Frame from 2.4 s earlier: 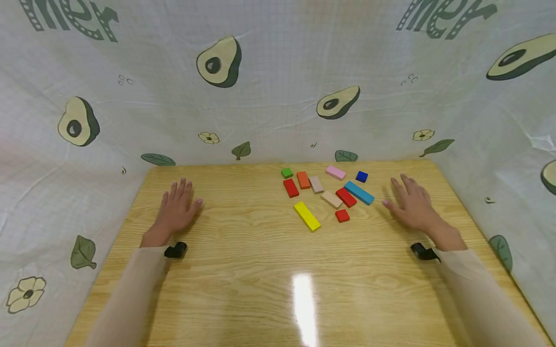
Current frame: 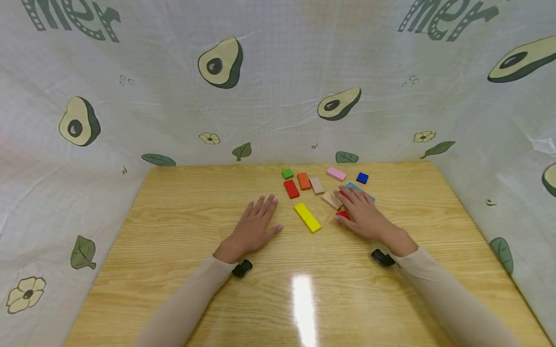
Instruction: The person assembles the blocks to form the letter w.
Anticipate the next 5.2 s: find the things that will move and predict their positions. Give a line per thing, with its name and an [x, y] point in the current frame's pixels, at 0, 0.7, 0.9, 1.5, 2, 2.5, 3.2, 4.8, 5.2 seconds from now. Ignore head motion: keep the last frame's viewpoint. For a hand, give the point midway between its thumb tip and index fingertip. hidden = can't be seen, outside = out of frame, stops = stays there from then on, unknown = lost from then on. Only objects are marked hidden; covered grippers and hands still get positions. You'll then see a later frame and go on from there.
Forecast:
long yellow block: [308, 217] [308, 217] [308, 217] [308, 217] [308, 217] [308, 217] [306, 218] [241, 223] [231, 226]

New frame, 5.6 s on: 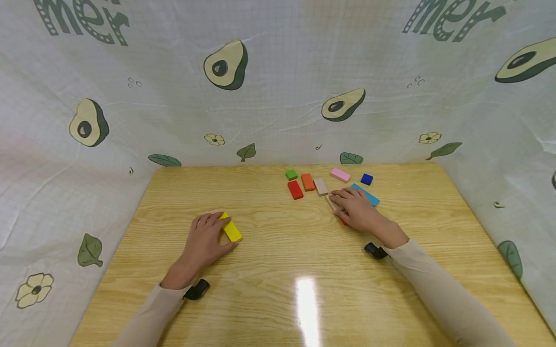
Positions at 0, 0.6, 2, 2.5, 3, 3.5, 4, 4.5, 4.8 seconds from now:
natural wood block: hidden hidden [332, 204] [328, 206] [313, 206] [290, 207] [269, 206] [252, 206] [244, 205]

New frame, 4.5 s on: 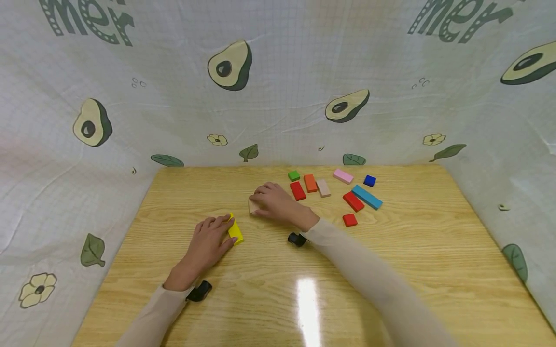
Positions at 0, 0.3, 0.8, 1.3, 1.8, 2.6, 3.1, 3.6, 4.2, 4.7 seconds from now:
natural wood block: [255, 206] [246, 206] [238, 205] [233, 205] [228, 207] stops
right hand: [251, 208] [242, 206] [233, 204] [228, 205] [224, 204] [221, 206] [222, 206] [236, 206] [268, 213] [307, 212]

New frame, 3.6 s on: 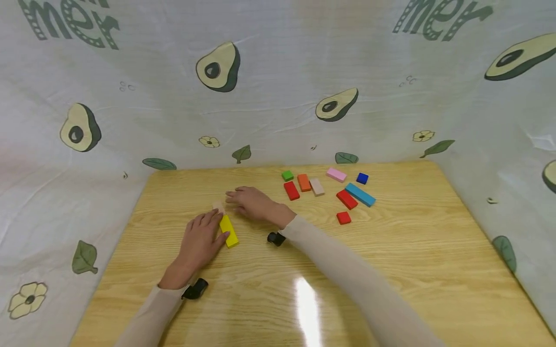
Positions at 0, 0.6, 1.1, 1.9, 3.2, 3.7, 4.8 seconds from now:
small red square block: [344, 218] [344, 218] [344, 218] [344, 217] [335, 220] [315, 228] [285, 236]
right hand: [229, 207] [262, 214] [301, 211] [345, 218] [339, 225] [319, 233] [285, 241]

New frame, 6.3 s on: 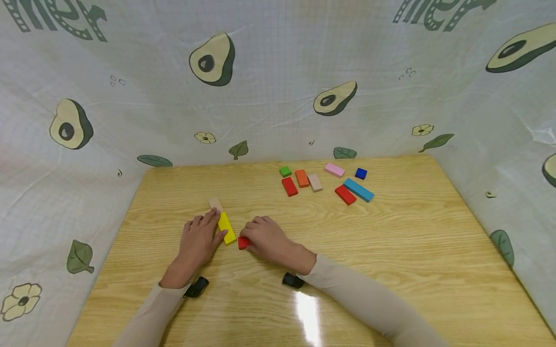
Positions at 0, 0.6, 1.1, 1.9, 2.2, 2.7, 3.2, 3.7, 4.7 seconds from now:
red rectangular block: [289, 186] [289, 186] [289, 186] [289, 186] [288, 187] [287, 188] [287, 189] [287, 189] [279, 201]
right hand: [243, 246] [241, 243] [254, 226] [288, 197] [289, 197] [289, 189] [289, 190] [288, 191] [279, 203]

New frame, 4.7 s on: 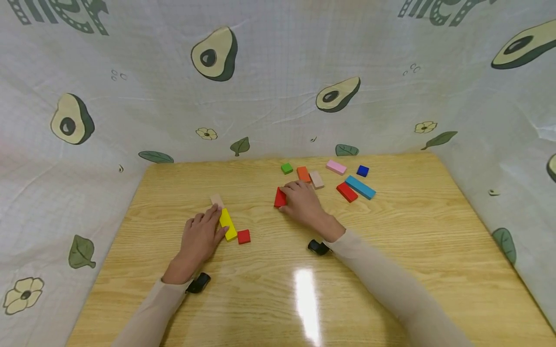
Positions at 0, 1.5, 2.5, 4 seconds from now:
red rectangular block: [281, 198] [256, 218] stops
right hand: [281, 200] [255, 222] [258, 219] [309, 176]

